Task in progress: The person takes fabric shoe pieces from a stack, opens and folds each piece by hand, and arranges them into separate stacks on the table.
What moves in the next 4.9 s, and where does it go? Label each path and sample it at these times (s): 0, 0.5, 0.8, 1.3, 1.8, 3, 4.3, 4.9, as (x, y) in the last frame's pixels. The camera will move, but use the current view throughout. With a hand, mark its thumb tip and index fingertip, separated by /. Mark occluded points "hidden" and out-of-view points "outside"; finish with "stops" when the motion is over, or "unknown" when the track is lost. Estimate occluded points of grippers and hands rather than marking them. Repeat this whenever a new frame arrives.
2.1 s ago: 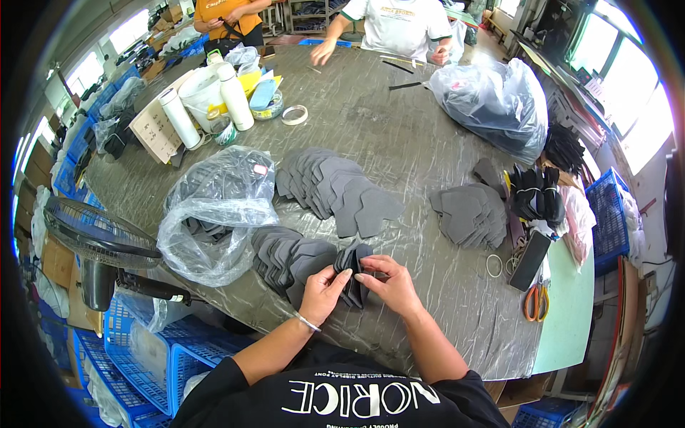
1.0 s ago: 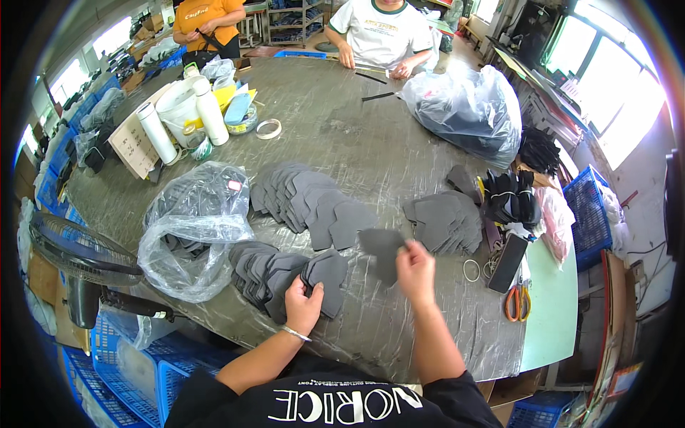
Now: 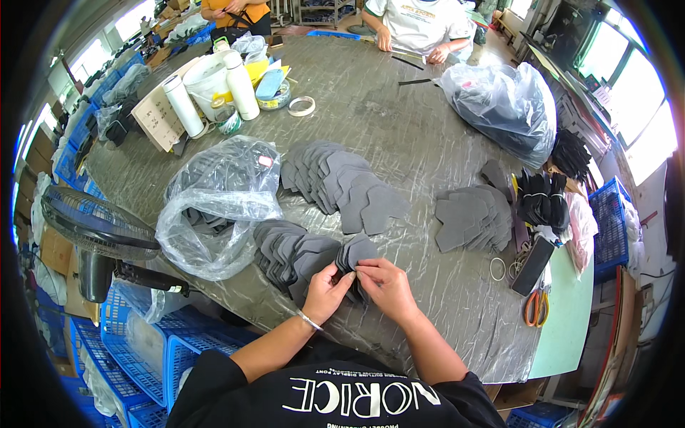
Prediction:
left hand: (351, 275)/(355, 266) (353, 278)/(357, 264) (353, 274)/(357, 264) (355, 273)/(359, 263) (355, 275)/(359, 259) (352, 271)/(356, 255) stops

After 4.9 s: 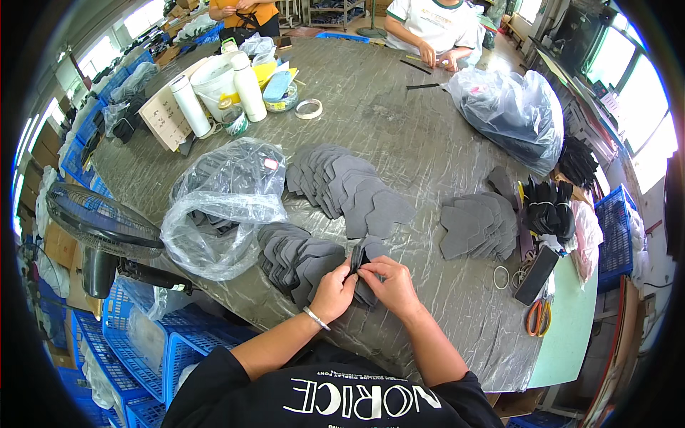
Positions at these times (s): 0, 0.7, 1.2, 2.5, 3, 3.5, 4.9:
bunch of grey fabric shoe pieces: (364, 262) (364, 262) (364, 263) (361, 262) (355, 260) (355, 290) (349, 290)
grey fabric shoe piece: hidden hidden hidden hidden (425, 252) (407, 221) (347, 190)
left hand: (354, 277)/(356, 259) (352, 273)/(357, 263) (353, 273)/(353, 256) (356, 265)/(357, 254) (345, 258)/(347, 254) (339, 292)/(341, 284) (338, 293)/(340, 285)
right hand: (364, 272)/(363, 266) (364, 272)/(362, 265) (364, 272)/(362, 268) (366, 275)/(369, 271) (447, 248)/(451, 254) (421, 212)/(424, 215) (375, 234)/(379, 218)

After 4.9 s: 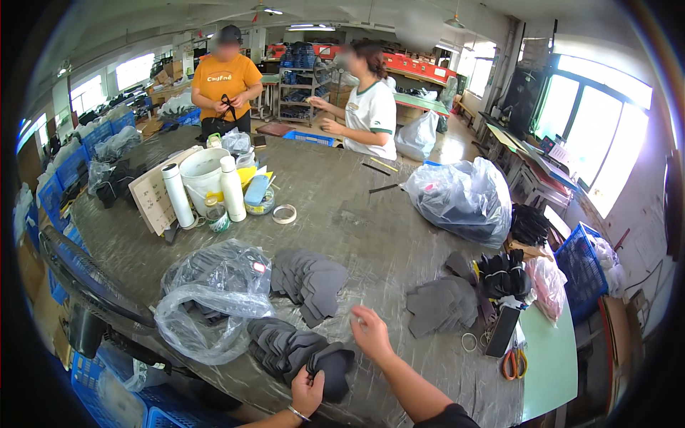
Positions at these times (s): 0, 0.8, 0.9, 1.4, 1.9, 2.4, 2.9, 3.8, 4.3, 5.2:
bunch of grey fabric shoe pieces: (333, 370) (347, 357) (349, 355) (339, 356) (347, 351) stops
grey fabric shoe piece: hidden hidden hidden (379, 339) (430, 306) stops
left hand: (323, 374)/(324, 367) (343, 364)/(348, 353) (344, 363)/(346, 352) (333, 353)/(336, 353) (344, 361)/(349, 355) (343, 360)/(350, 357) (344, 357)/(351, 351) (344, 356)/(349, 351) (344, 357)/(349, 344) (344, 355)/(344, 341)
right hand: (351, 322)/(353, 308) (350, 365)/(356, 353) (351, 364)/(355, 353) (392, 336)/(392, 340) (355, 359)/(356, 351) (352, 358)/(352, 352) (353, 356)/(352, 351) stops

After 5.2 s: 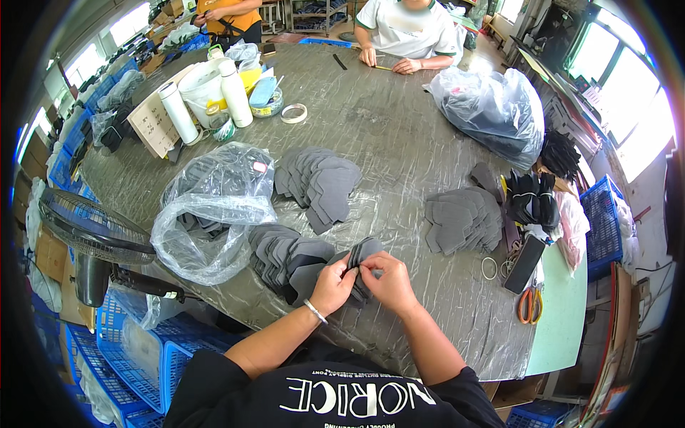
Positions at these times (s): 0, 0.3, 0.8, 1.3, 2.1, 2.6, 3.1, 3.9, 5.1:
bunch of grey fabric shoe pieces: (361, 263) (359, 266) (345, 264) (344, 272) (355, 268) stops
grey fabric shoe piece: hidden hidden (411, 234) (348, 194) stops
left hand: (353, 270)/(355, 254) (353, 267)/(356, 256) (334, 261)/(337, 258) (337, 270)/(339, 263) (351, 268)/(359, 273) (354, 270)/(358, 269) (350, 267)/(352, 268) (346, 262)/(348, 276) (349, 267)/(353, 268)
right hand: (364, 268)/(364, 264) (367, 268)/(367, 267) (425, 230)/(422, 231) (352, 268)/(359, 246) (359, 274)/(368, 254) (363, 275)/(366, 258) (360, 275)/(363, 258) (367, 270)/(377, 250) (359, 267)/(357, 264)

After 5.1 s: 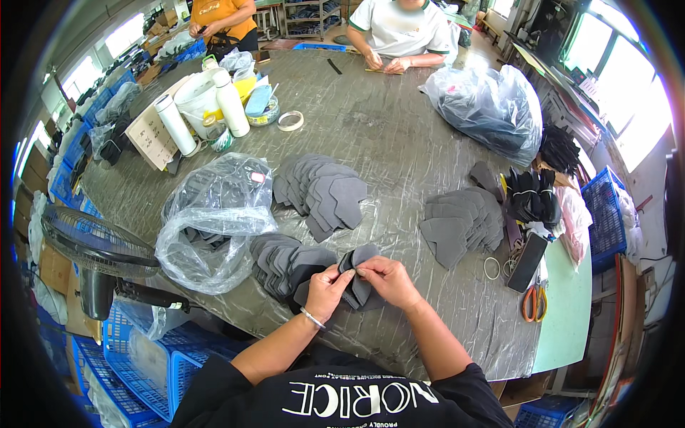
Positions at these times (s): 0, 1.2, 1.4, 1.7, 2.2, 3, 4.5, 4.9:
grey fabric shoe piece: hidden (395, 254) (414, 221) (360, 208) stops
left hand: (351, 273)/(355, 273) (340, 264)/(345, 267) (338, 266)/(341, 269) (337, 269)/(341, 272) (360, 277)/(363, 279) (353, 269)/(350, 287) (359, 274)/(363, 273) (361, 273)/(361, 272)
right hand: (361, 272)/(359, 270) (414, 246)/(406, 245) (426, 219)/(419, 218) (355, 229)/(361, 209) (364, 285)/(373, 261) (384, 272)/(383, 260) (369, 276)/(374, 267) (377, 273)/(376, 268)

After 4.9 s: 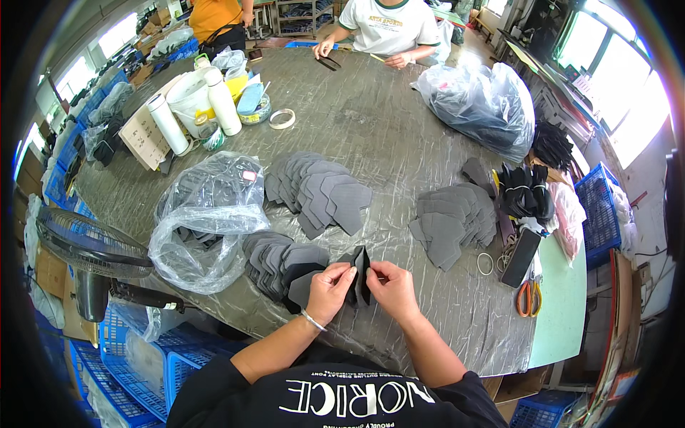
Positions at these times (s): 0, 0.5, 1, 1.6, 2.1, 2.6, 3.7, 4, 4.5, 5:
bunch of grey fabric shoe pieces: (360, 273) (363, 269) (364, 266) (362, 265) (359, 264) (328, 238) (358, 198) stops
grey fabric shoe piece: hidden hidden hidden hidden hidden (393, 234) (422, 233) (440, 235) stops
grey fabric shoe piece: (364, 295) (364, 295) (364, 295) (364, 295) (364, 295) (364, 295) (364, 295) (351, 278) (325, 295) (323, 284)
left hand: (353, 270)/(354, 269) (356, 273)/(356, 264) (357, 271)/(360, 261) (358, 270)/(359, 258) (352, 265)/(352, 258) (315, 245)/(319, 242) (349, 300)/(353, 285) (316, 324)/(305, 306) (324, 318)/(307, 295) (323, 316)/(315, 292)
right hand: (369, 270)/(368, 265) (365, 273)/(366, 269) (367, 271)/(367, 264) (367, 268)/(366, 264) (366, 267)/(367, 263) (411, 233)/(409, 233) (431, 232)/(435, 229) (374, 289)/(382, 260) (364, 300)/(366, 293) (344, 304)/(348, 289)

